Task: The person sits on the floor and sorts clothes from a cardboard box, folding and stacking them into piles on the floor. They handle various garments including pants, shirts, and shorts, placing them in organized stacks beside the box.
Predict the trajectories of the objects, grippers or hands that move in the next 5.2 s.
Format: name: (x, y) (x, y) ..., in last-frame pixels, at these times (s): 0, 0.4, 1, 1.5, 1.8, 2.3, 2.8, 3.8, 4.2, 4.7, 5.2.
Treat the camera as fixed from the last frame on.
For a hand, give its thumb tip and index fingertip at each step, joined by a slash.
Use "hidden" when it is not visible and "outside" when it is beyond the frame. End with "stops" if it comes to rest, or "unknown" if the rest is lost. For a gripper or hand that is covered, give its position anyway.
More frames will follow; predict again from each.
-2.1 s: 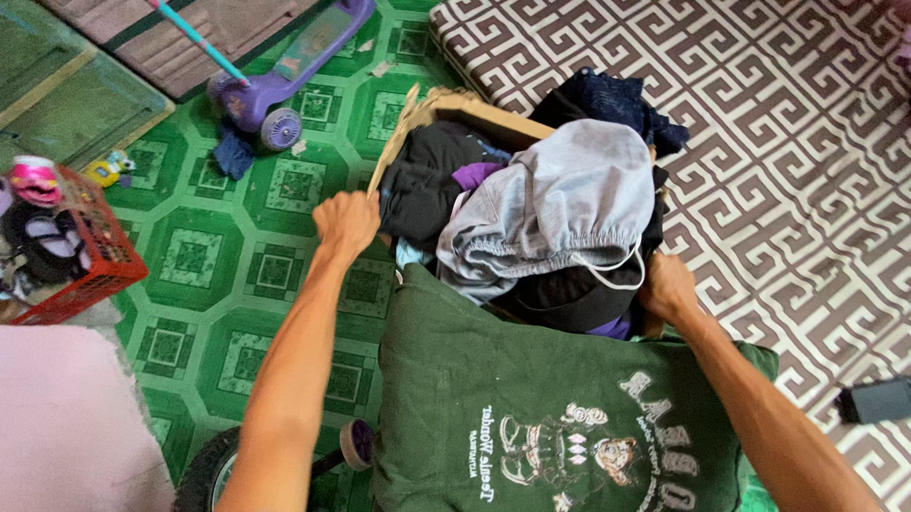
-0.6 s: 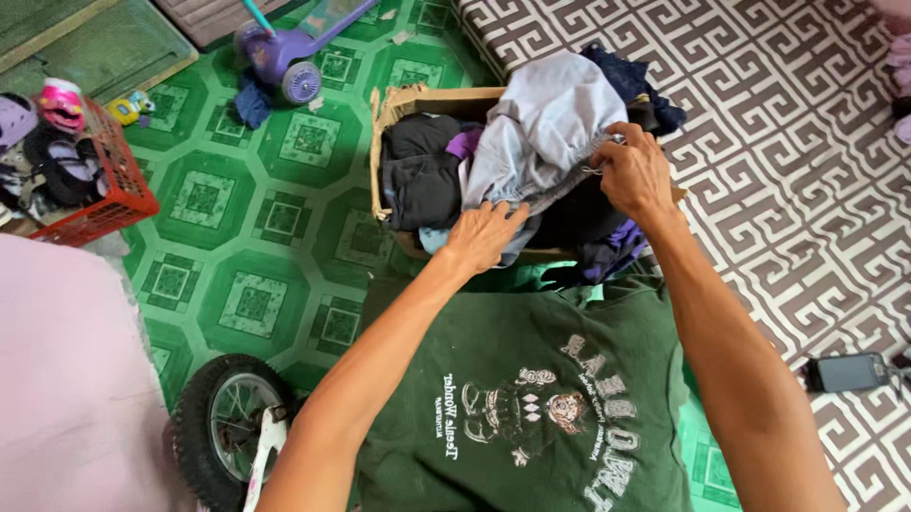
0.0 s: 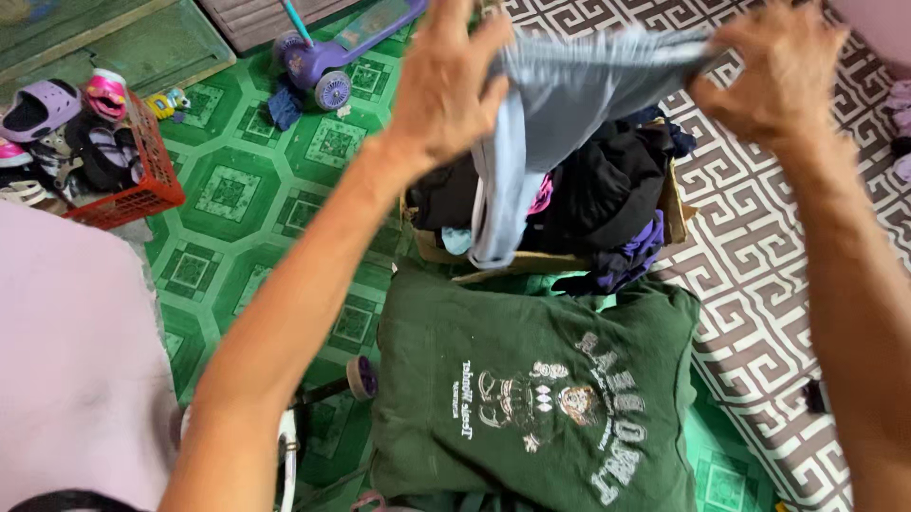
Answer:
light grey drawstring shorts: (562, 107) (568, 144) (566, 216) (552, 238) (549, 245) (541, 240) (605, 241) (536, 365) (556, 357) (603, 331) (629, 305)
left hand: (500, 86)/(492, 43) (468, 72)/(442, 79) (477, 124)/(484, 122) (577, 188)/(553, 142) (543, 198)/(546, 146) (507, 179)/(526, 146) (526, 214)/(519, 184) (394, 293)/(449, 304) (507, 439)/(488, 362) (566, 303)/(563, 264) (562, 319)/(570, 286)
right hand: (708, 90)/(714, 68) (713, 73)/(714, 102) (671, 135)/(669, 146) (586, 189)/(579, 154) (570, 214)/(553, 164) (658, 161)/(659, 103) (656, 173)/(672, 183) (614, 352)/(607, 338) (634, 336)/(628, 329) (679, 325)/(648, 296) (748, 299)/(665, 251)

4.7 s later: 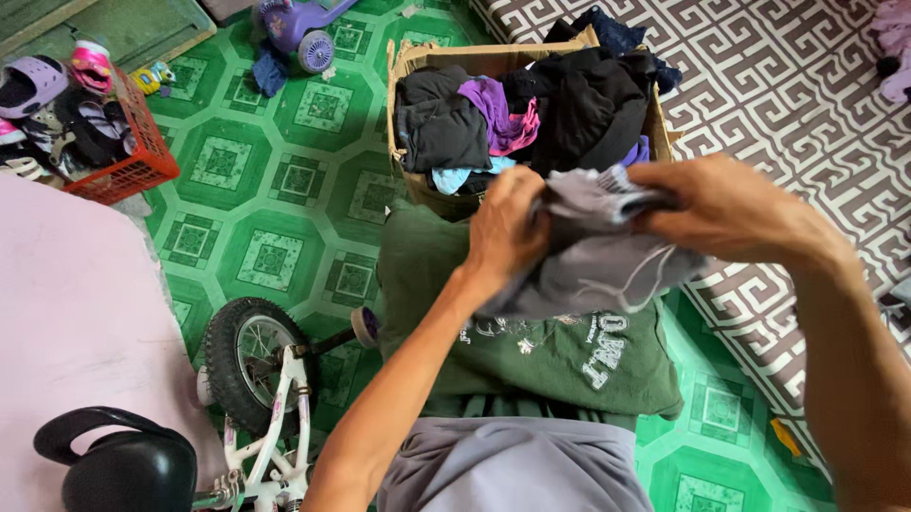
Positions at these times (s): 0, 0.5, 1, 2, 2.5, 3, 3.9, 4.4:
light grey drawstring shorts: (591, 249) (615, 220) (594, 191) (533, 239) (545, 250) (483, 256) (465, 258) (566, 185)
left hand: (549, 219)/(543, 179) (549, 240)/(554, 205) (422, 181)/(409, 166) (402, 202)/(388, 188) (493, 279)/(473, 295) (388, 218)/(443, 209) (426, 241)/(422, 236) (522, 160)/(512, 135)
right hand: (652, 219)/(624, 198) (709, 176)/(628, 138) (738, 150)/(731, 135) (655, 230)/(655, 208) (652, 230)/(642, 222) (505, 196)/(501, 168) (497, 251)/(490, 252) (602, 180)/(592, 166)

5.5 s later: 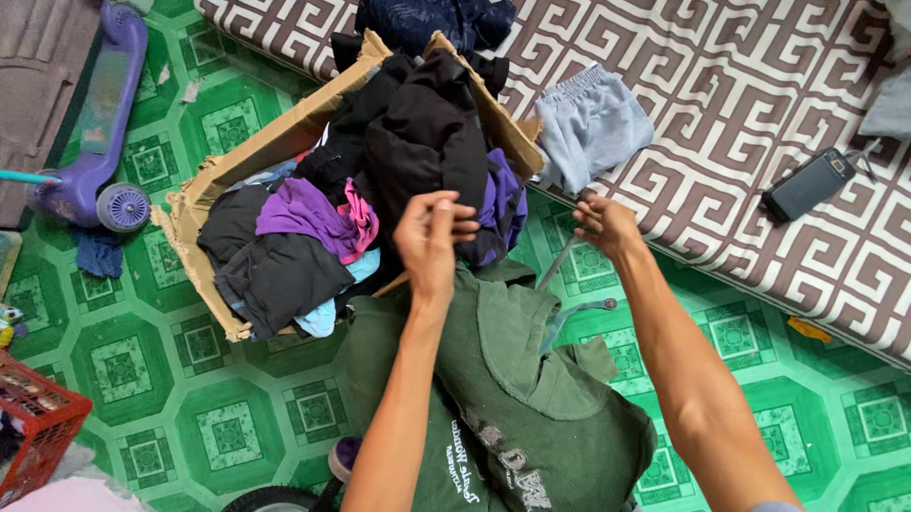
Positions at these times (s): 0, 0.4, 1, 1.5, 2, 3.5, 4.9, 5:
cardboard box: (349, 192) (349, 192) (349, 192) (349, 192) (349, 192) (313, 210) (320, 214) (320, 214)
bulky black garment: (424, 139) (424, 139) (389, 213) (608, 98) (695, 175) stops
black garment with white stripes and grey lining: (356, 121) (356, 121) (356, 121) (356, 121) (356, 121) (356, 121) (431, 146) (452, 133)
left hand: (444, 200)/(453, 195) (374, 239)/(383, 233) (346, 266)/(364, 254) (390, 232)/(418, 222) (494, 237)/(500, 233) (467, 244)/(470, 244) (432, 198)/(400, 186) (426, 183)/(417, 170)
right hand: (597, 203)/(588, 198) (563, 175)/(558, 177) (365, 264)/(380, 234) outside (564, 233)/(573, 223) (480, 130)/(477, 115) (485, 146)/(490, 141) (541, 104)/(543, 104)

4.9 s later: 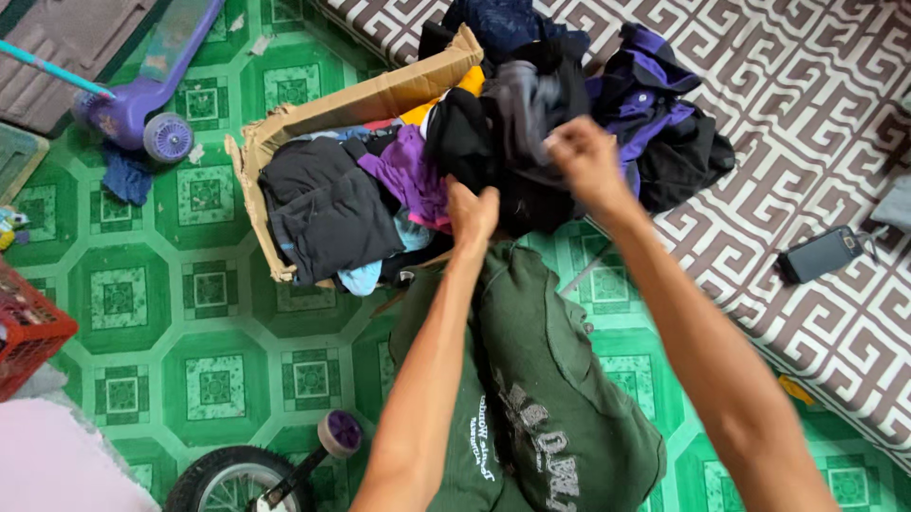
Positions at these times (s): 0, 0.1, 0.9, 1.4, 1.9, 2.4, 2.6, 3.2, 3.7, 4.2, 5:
cardboard box: (413, 164) (413, 164) (413, 164) (413, 164) (413, 164) (413, 164) (413, 164) (402, 175) (396, 186) stops
black garment with white stripes and grey lining: (515, 128) (541, 119) (652, 132) (741, 161) stops
purple, pink and black clothes bunch: (410, 174) (410, 174) (410, 174) (418, 178) (424, 218) (517, 219) (630, 149) (645, 253) stops
dark grey trousers: (325, 210) (325, 210) (325, 210) (325, 210) (325, 210) (325, 210) (325, 210) (325, 210) (315, 224) (594, 204) (735, 172)
left hand: (490, 182)/(458, 165) (488, 167)/(478, 154) (479, 159)/(484, 154) (384, 240)/(394, 231) (384, 236)/(382, 230) (455, 217)/(448, 222) (471, 219)/(462, 219) (404, 244)/(397, 240) (346, 246)/(338, 235) (512, 228)/(524, 220) (452, 189)/(462, 197)
right hand: (557, 142)/(561, 139) (622, 113)/(623, 114) (661, 130)/(658, 130) (439, 189)/(461, 148) (466, 221)/(458, 216) (570, 158)/(544, 154) (683, 119)/(644, 117) (544, 199)/(556, 184) (486, 263)/(500, 225) (600, 175)/(570, 163) (763, 30)/(764, 49)

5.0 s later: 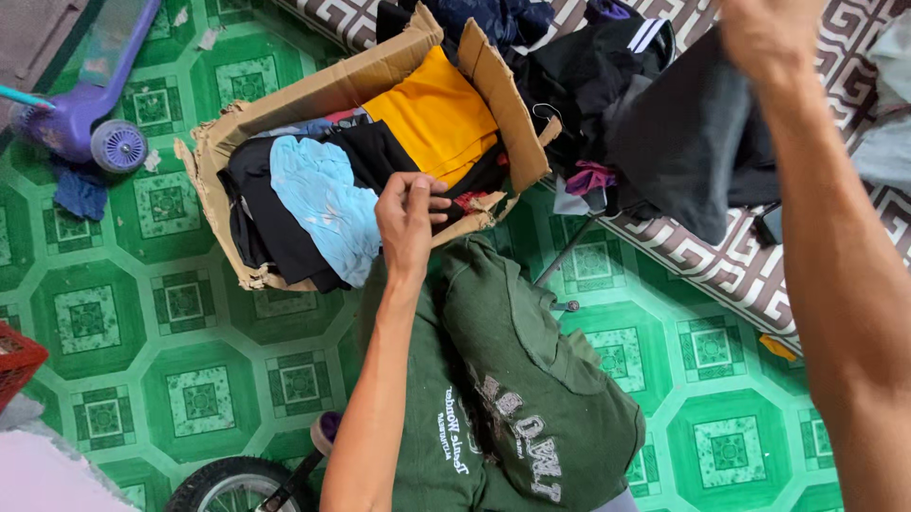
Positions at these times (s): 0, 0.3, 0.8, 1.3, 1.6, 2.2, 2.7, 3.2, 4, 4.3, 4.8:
dark grey trousers: (690, 135) (669, 248) stops
light blue garment: (330, 202) (330, 202) (330, 212) (405, 190) (596, 120) (545, 173) (545, 173) (545, 173) (608, 117) (532, 156) (532, 156)
black garment with pale waistband: (363, 164) (363, 164) (363, 164) (363, 164) (363, 164) (375, 212) (465, 164) (685, 110) (639, 184) stops
yellow and grey shirt: (434, 117) (434, 117) (434, 117) (434, 117) (434, 117) (434, 117) (434, 117) (434, 117) (434, 117) (434, 117) (415, 181)
left hand: (420, 178)/(432, 185) (346, 217)/(349, 215) (362, 255)/(327, 245) (418, 212)/(418, 201) (414, 206)/(417, 202) (361, 233)/(351, 232) (462, 191)/(457, 181) (465, 205)/(475, 203) (412, 206)/(423, 205) (353, 234)/(348, 231) (374, 259)/(350, 234)
right hand: outside/(718, 12) (543, 115)/(534, 105) (413, 204)/(432, 202) (466, 153)/(445, 169) (716, 35)/(667, 19) (493, 190)/(491, 167) (494, 175)/(488, 177) (620, 117)/(651, 80) (686, 97)/(727, 51) (496, 178)/(485, 166) (471, 150)/(472, 153)

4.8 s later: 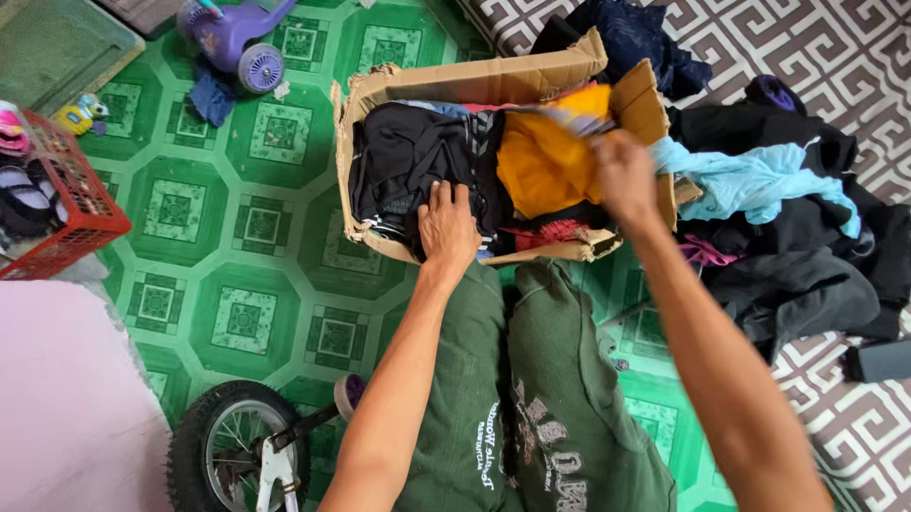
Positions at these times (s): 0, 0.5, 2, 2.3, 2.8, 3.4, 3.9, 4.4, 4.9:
yellow and grey shirt: (552, 154) (753, 170) (804, 163) stops
plain black shorts: hidden (552, 163) (552, 163) (555, 164) (560, 158) (728, 125) (891, 116) (891, 116) hidden
black garment with grey print: (420, 164) (420, 164) (420, 164) (420, 164) (420, 164) (420, 164) (420, 164) (434, 151) (785, 176)
left hand: (474, 220)/(462, 189) (464, 208)/(458, 176) (468, 189)/(457, 178) (469, 189)/(458, 178) (479, 190)/(471, 179) (661, 150)/(657, 143) (636, 169)/(626, 170) (446, 203)/(444, 171) (732, 241)/(768, 185)
right hand: (605, 144)/(602, 150) outside (553, 196)/(557, 187) (553, 225)/(551, 198) (577, 192)/(583, 188) (828, 91)/(834, 100) (765, 195)/(773, 177) (675, 215)/(668, 202) (755, 204)/(727, 176)

